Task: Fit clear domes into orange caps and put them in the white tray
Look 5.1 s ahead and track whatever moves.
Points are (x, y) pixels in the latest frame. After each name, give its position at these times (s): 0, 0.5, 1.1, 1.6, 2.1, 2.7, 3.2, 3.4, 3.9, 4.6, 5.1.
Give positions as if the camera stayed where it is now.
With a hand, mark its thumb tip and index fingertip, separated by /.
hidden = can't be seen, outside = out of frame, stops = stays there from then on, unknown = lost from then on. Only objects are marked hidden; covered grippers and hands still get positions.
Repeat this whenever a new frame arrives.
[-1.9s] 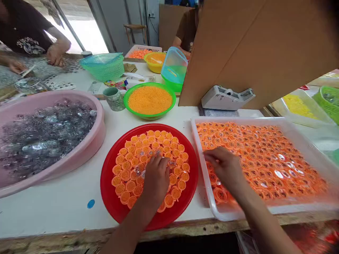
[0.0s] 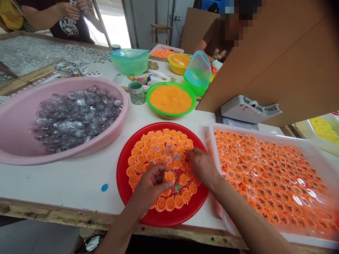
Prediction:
orange cap: (169, 177) (175, 179) (179, 182) (173, 185) (175, 187) (179, 190) (182, 189) (183, 187) (181, 185) (267, 186) hidden
clear plastic dome: hidden (190, 165) (192, 193) (186, 179) (183, 190) (185, 191) (183, 188) (184, 187) (182, 183) (267, 184) hidden
left hand: (175, 182)/(171, 173) (180, 183)/(179, 174) (182, 188)/(181, 176) (176, 190)/(176, 176) (180, 193)/(179, 179) (181, 197)/(183, 180) (181, 193)/(184, 177) (182, 192)/(188, 178) (187, 190)/(184, 179) (170, 167)/(168, 164) (164, 169)/(162, 165)
right hand: (193, 159)/(188, 160) (192, 165)/(190, 166) (193, 190)/(184, 186) (189, 185)/(180, 175) (186, 190)/(178, 187) (183, 190)/(181, 187) (185, 189)/(187, 185) (184, 189)/(188, 189) (186, 189)/(187, 184) (263, 180)/(263, 184) (224, 182)/(219, 179)

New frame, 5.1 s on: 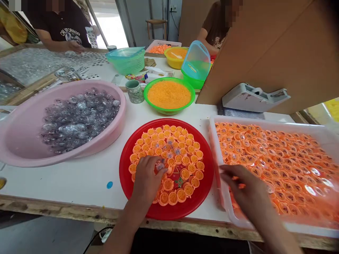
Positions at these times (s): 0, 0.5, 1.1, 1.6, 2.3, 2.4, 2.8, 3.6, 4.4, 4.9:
orange cap: hidden hidden (182, 195) (182, 195) (185, 197) (187, 197) (184, 186) (187, 184) (193, 193) (193, 188)
clear plastic dome: hidden hidden (198, 166) (201, 170) (200, 177) (202, 179) (199, 188) (197, 185) (194, 192) (194, 187)
left hand: (165, 165)/(163, 161) (161, 167)/(167, 169) (177, 177)/(181, 171) (176, 174)/(179, 171) (184, 197)/(190, 195) (185, 199)/(192, 192) (195, 191)/(192, 175) (186, 177)/(187, 173) (196, 187)/(198, 181) (195, 195)/(198, 177)
right hand: (226, 175)/(222, 172) (170, 169)/(165, 169) (201, 170)/(200, 164) (203, 171)/(202, 166) (205, 181)/(202, 175) (205, 183)/(203, 179) (203, 188)/(201, 182) (200, 184)/(197, 180) (196, 188)/(194, 191) (198, 191)/(198, 192)

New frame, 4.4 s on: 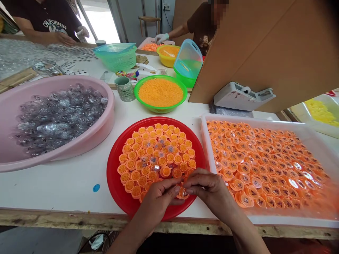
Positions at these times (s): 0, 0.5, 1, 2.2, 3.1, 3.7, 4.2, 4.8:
orange cap: (182, 192) (183, 187) (184, 187) (183, 187) (183, 183) (255, 170) hidden hidden
clear plastic dome: (183, 191) (184, 186) (185, 186) (184, 183) (184, 180) (254, 168) hidden hidden
orange cap: hidden hidden hidden hidden hidden (169, 196) (181, 193) (162, 182)
left hand: (185, 186)/(188, 180) (184, 195)/(187, 176) (185, 194)/(189, 176) (183, 192)/(184, 180) (180, 184)/(179, 175) (169, 181)/(172, 182) (175, 196)/(184, 191) (167, 187)/(166, 179)
right hand: (185, 187)/(183, 190) (188, 190)/(188, 191) (189, 191)/(190, 193) (188, 192)/(188, 186) (191, 194)/(188, 181) (255, 167)/(256, 168) (200, 165)/(193, 165) (179, 155)/(181, 158)

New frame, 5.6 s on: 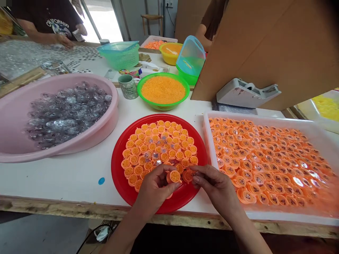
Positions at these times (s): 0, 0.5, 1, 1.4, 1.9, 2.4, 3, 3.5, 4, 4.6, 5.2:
orange cap: (174, 176) (172, 182) (175, 182) (175, 183) (174, 185) (176, 181) (174, 183) (174, 180) (180, 183) stops
clear plastic dome: (188, 174) (193, 166) (188, 170) (188, 176) (185, 171) (194, 175) (189, 174) (187, 179) (181, 182) stops
left hand: (181, 182)/(177, 173) (180, 188)/(177, 178) (182, 187)/(179, 180) (183, 190)/(180, 183) (183, 190)/(179, 182) (180, 182)/(178, 177) (178, 181)/(175, 176) (174, 174)/(178, 168) (180, 178)/(184, 168) (181, 187)/(183, 169) (180, 186)/(180, 175)
right hand: (194, 177)/(190, 169) (197, 170)/(198, 174) (191, 175)/(192, 178) (187, 177)/(189, 180) (190, 176)/(192, 178) (192, 176)/(193, 177) (192, 176)/(195, 177) (191, 179)/(190, 177) (182, 181)/(185, 183) (186, 186)/(188, 187) (183, 186)/(186, 181)

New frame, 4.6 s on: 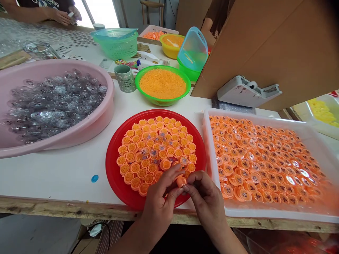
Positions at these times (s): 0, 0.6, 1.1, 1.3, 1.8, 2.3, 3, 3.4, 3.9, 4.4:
orange cap: (181, 181) (181, 182) (206, 172) (279, 186) hidden hidden hidden hidden hidden hidden
clear plastic dome: (182, 179) (182, 179) (206, 170) (279, 185) hidden hidden hidden hidden hidden hidden
orange cap: hidden hidden hidden (173, 187) (169, 189) (167, 183) (171, 176) (173, 178) (177, 177) (177, 178)
clear plastic dome: hidden hidden hidden hidden hidden hidden (184, 161) (184, 174) (178, 175) (177, 176)
left hand: (181, 186)/(184, 168) (181, 186)/(180, 174) (196, 178)/(188, 164) (176, 171)/(177, 172) (164, 189)/(169, 197) (173, 189)/(168, 176) (178, 178)/(176, 165) (178, 178)/(178, 166) (180, 178)/(181, 164) (178, 182)/(180, 162)
right hand: (186, 185)/(188, 186) (183, 186)/(186, 181) (215, 178)/(213, 169) (268, 180)/(269, 176) (248, 185)/(245, 179) (189, 163)/(182, 162) (187, 165)/(183, 161) (182, 176)/(185, 174) (181, 179)/(181, 177) (182, 180)/(177, 178)

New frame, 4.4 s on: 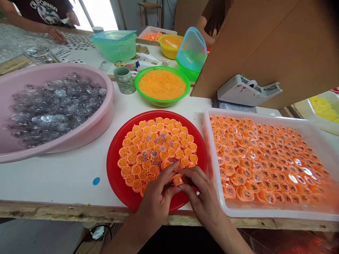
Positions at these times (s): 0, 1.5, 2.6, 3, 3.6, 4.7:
orange cap: hidden (160, 180) (163, 180) (169, 181) (172, 179) (180, 190)
clear plastic dome: hidden hidden (177, 170) (182, 176) (184, 179) (181, 189)
left hand: (179, 184)/(180, 163) (151, 159)/(151, 155) (159, 182)/(161, 183) (171, 182)/(169, 180) (179, 184)/(179, 169) (183, 188)/(193, 182)

